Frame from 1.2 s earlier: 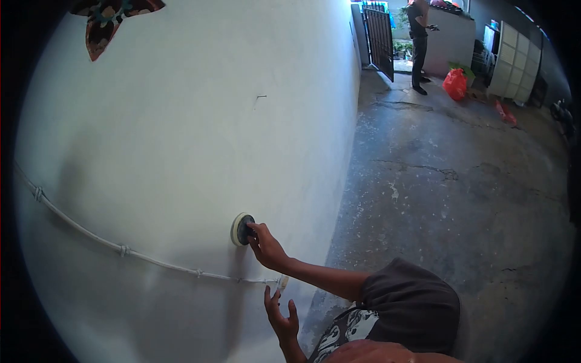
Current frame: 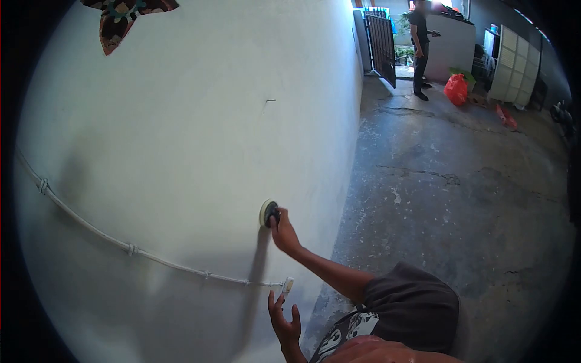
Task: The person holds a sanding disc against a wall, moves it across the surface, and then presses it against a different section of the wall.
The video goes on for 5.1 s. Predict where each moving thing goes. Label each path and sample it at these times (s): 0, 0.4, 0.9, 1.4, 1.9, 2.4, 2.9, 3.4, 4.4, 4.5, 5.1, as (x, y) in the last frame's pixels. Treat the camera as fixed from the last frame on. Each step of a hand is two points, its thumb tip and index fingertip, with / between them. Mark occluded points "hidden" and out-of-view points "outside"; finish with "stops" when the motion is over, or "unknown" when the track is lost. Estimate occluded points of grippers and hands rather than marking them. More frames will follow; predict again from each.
round sanding disc with black handle: (270, 214) (278, 205) (274, 214) (276, 218) (280, 218) (277, 223) (285, 222) (281, 226) (309, 258) (313, 269) (261, 314)
left hand: (295, 306)/(282, 297) (295, 306)/(282, 297) (292, 306)/(280, 297) (294, 304)/(282, 295) (295, 306)/(282, 297) (296, 309)/(283, 300) (296, 307)/(282, 298) (295, 307)/(283, 298) (287, 330)/(274, 320) (282, 339)/(270, 328) outside
right hand: (272, 217)/(278, 209) (280, 208)/(286, 202) (276, 216)/(281, 211) (278, 220)/(284, 214) (279, 221)/(286, 214) (277, 232)/(286, 217) (281, 229)/(291, 218) (279, 232)/(288, 221) (311, 255)/(309, 259) (315, 266)/(313, 271) (258, 324)/(266, 308)

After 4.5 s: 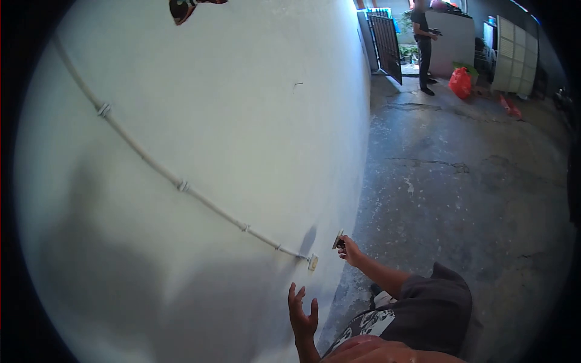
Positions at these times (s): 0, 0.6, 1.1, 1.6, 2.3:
round sanding disc with black handle: (339, 240) (293, 280) (250, 289) (253, 283) (265, 303)
left hand: (316, 300)/(304, 290) (288, 350)/(277, 340) (282, 357)/(259, 350) stops
right hand: (341, 236)/(339, 242) (289, 291)/(298, 272) (253, 305)/(256, 282) (253, 297)/(258, 275) (267, 310)/(269, 294)

